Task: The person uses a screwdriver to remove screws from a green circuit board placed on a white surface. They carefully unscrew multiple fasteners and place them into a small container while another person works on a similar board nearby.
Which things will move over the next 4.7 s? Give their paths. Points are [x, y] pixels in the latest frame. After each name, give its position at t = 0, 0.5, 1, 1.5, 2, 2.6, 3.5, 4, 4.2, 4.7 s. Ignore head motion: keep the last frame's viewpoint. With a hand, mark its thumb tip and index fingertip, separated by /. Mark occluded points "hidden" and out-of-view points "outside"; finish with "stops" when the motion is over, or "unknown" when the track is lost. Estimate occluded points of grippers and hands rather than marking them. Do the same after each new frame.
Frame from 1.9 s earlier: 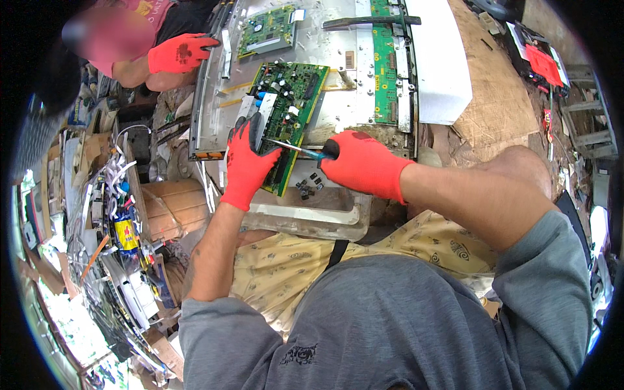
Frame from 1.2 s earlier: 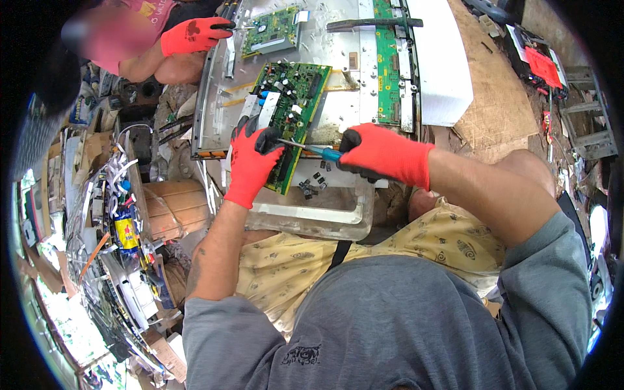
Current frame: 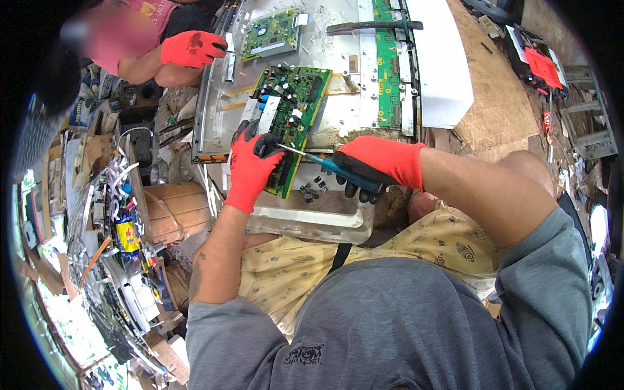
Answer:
teal-handled screwdriver: [330, 166] [328, 167] [328, 166] [324, 168] [327, 170] [328, 164] [330, 153] [345, 145] [350, 143] [342, 149]
left hand: [281, 156]/[275, 137] [278, 155]/[276, 137] [280, 157]/[276, 138] [277, 158]/[272, 138] [278, 157]/[277, 139] [268, 151]/[272, 128] [263, 145]/[265, 140] stops
right hand: [329, 175]/[340, 179] [324, 172]/[337, 176] [330, 178]/[335, 166] [322, 172]/[332, 168] [312, 169]/[326, 172] [302, 151]/[312, 158] [350, 156]/[336, 141] [371, 150]/[359, 133] [377, 144]/[364, 125] [374, 155]/[364, 145]

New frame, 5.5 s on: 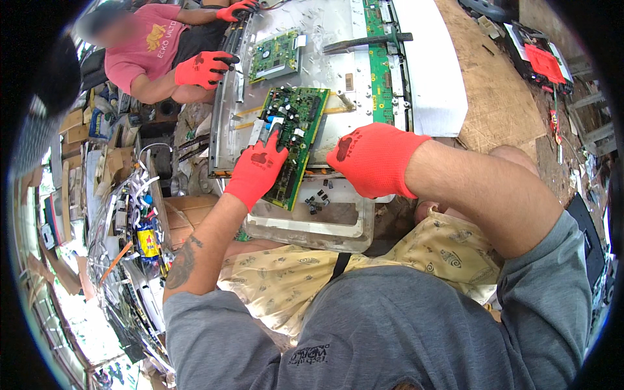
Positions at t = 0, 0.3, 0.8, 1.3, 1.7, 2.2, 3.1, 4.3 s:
right hand: [364, 173]/[356, 166] [366, 176]/[356, 166] [369, 178]/[356, 168] [370, 178]/[357, 169] [370, 182]/[356, 170] stops

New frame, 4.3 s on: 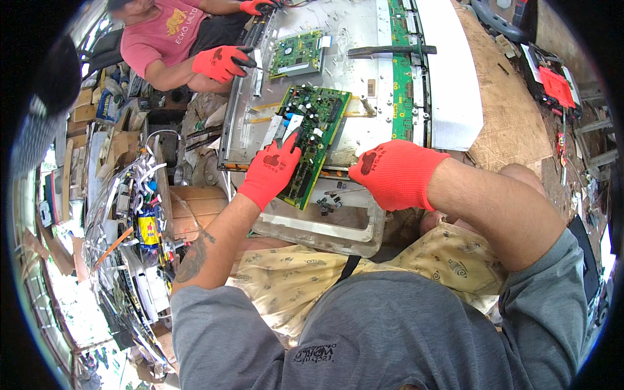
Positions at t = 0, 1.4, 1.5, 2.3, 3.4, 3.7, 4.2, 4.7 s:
teal-handled screwdriver: [351, 174] [364, 174] [369, 173] [356, 214] [331, 203] [331, 201] [334, 198] [331, 195]
left hand: [289, 162]/[291, 154] [163, 210]/[154, 207] [161, 211]/[153, 208] [179, 206]/[158, 198] [286, 186]/[267, 155] [285, 187]/[273, 152] stops
right hand: [389, 190]/[375, 178] [381, 183]/[368, 165] [382, 182]/[368, 164] [348, 212]/[350, 219] [352, 224]/[349, 202] [348, 221]/[346, 203] [350, 210]/[343, 200] [351, 212]/[351, 197]

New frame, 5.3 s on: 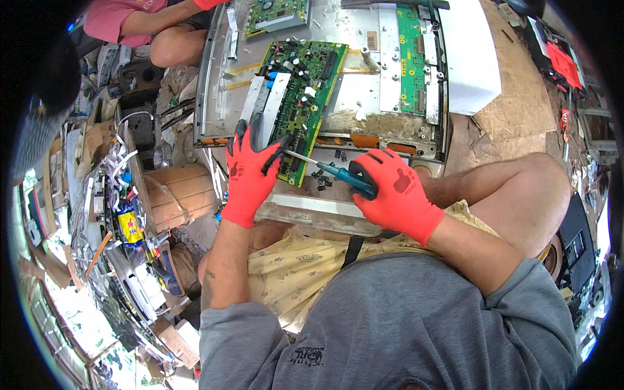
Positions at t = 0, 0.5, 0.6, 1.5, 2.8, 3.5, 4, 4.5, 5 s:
left hand: [277, 162]/[279, 140] [278, 162]/[281, 143] [281, 163]/[285, 146] [292, 170]/[300, 143] [321, 182]/[328, 160] [318, 182]/[324, 161] [323, 180]/[328, 160] [319, 182]/[324, 163] [268, 158]/[269, 138]
right hand: [356, 184]/[356, 167] [363, 202]/[364, 186] [361, 196]/[363, 176] [365, 198]/[364, 188] [366, 199]/[360, 192] [367, 201]/[358, 191] [365, 200]/[357, 182] [362, 195]/[356, 187] [361, 190]/[355, 188]

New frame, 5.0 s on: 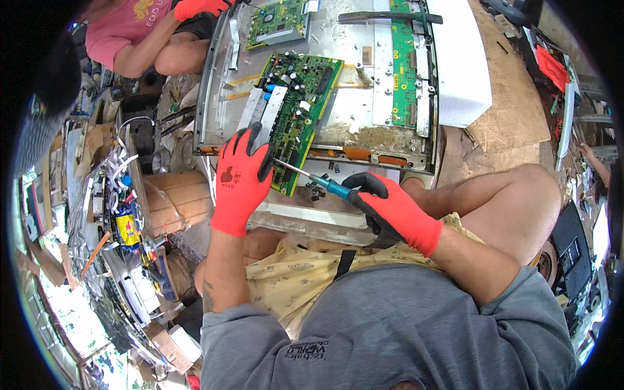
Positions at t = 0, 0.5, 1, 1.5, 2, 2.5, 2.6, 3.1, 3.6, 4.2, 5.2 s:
teal-handled screwdriver: [326, 183] [324, 185] [334, 185] [353, 176] [345, 172] [345, 169] [344, 169] [345, 168] [349, 168] [355, 162] [332, 185]
left hand: [265, 167]/[267, 147] [258, 167]/[262, 155] [254, 163]/[259, 152] [261, 159]/[264, 151] [259, 165]/[263, 151] [261, 161]/[262, 151] [262, 160]/[263, 150] [263, 160]/[263, 152] [265, 161]/[267, 151] [257, 171]/[258, 155] [182, 198]/[159, 178]
right hand: [354, 200]/[349, 198] [349, 210]/[349, 185] [358, 208]/[358, 190] [372, 199]/[372, 186] [369, 197]/[366, 188] [371, 195]/[368, 184] [370, 195]/[368, 183] [371, 194]/[368, 185] [372, 193]/[370, 182] [381, 189]/[376, 176] [372, 207]/[364, 190]

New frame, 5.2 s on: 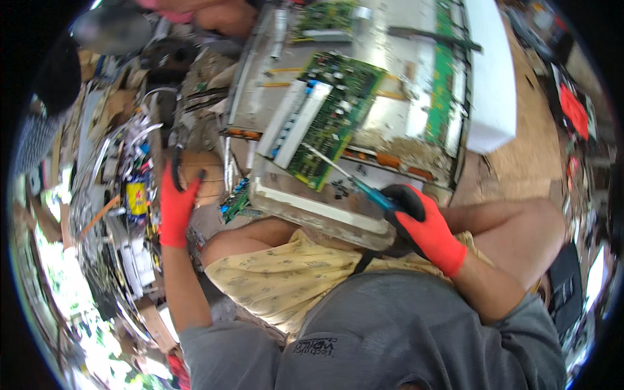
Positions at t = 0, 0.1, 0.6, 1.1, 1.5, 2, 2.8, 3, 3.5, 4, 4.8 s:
teal-handled screwdriver: [362, 186] [365, 186] [353, 190] [350, 188] [350, 187] [349, 185] [352, 190] [351, 185] [353, 190] stops
left hand: [203, 173]/[182, 147] [249, 181]/[224, 141] [297, 165]/[288, 123] [299, 166]/[290, 122] [296, 165]/[290, 123] [300, 166]/[288, 127] [306, 173]/[312, 157] [307, 175]/[315, 159] [307, 173]/[312, 156] [308, 171]/[311, 155] [301, 169]/[306, 139]
right hand: [396, 214]/[391, 197] [392, 215]/[389, 200] [372, 212]/[370, 197] [372, 203]/[364, 203] [373, 197]/[366, 213] [368, 213]/[369, 194] [384, 209]/[379, 214] [380, 207]/[382, 193] [377, 220]/[374, 202] [380, 229]/[372, 208] [376, 206]/[370, 209]

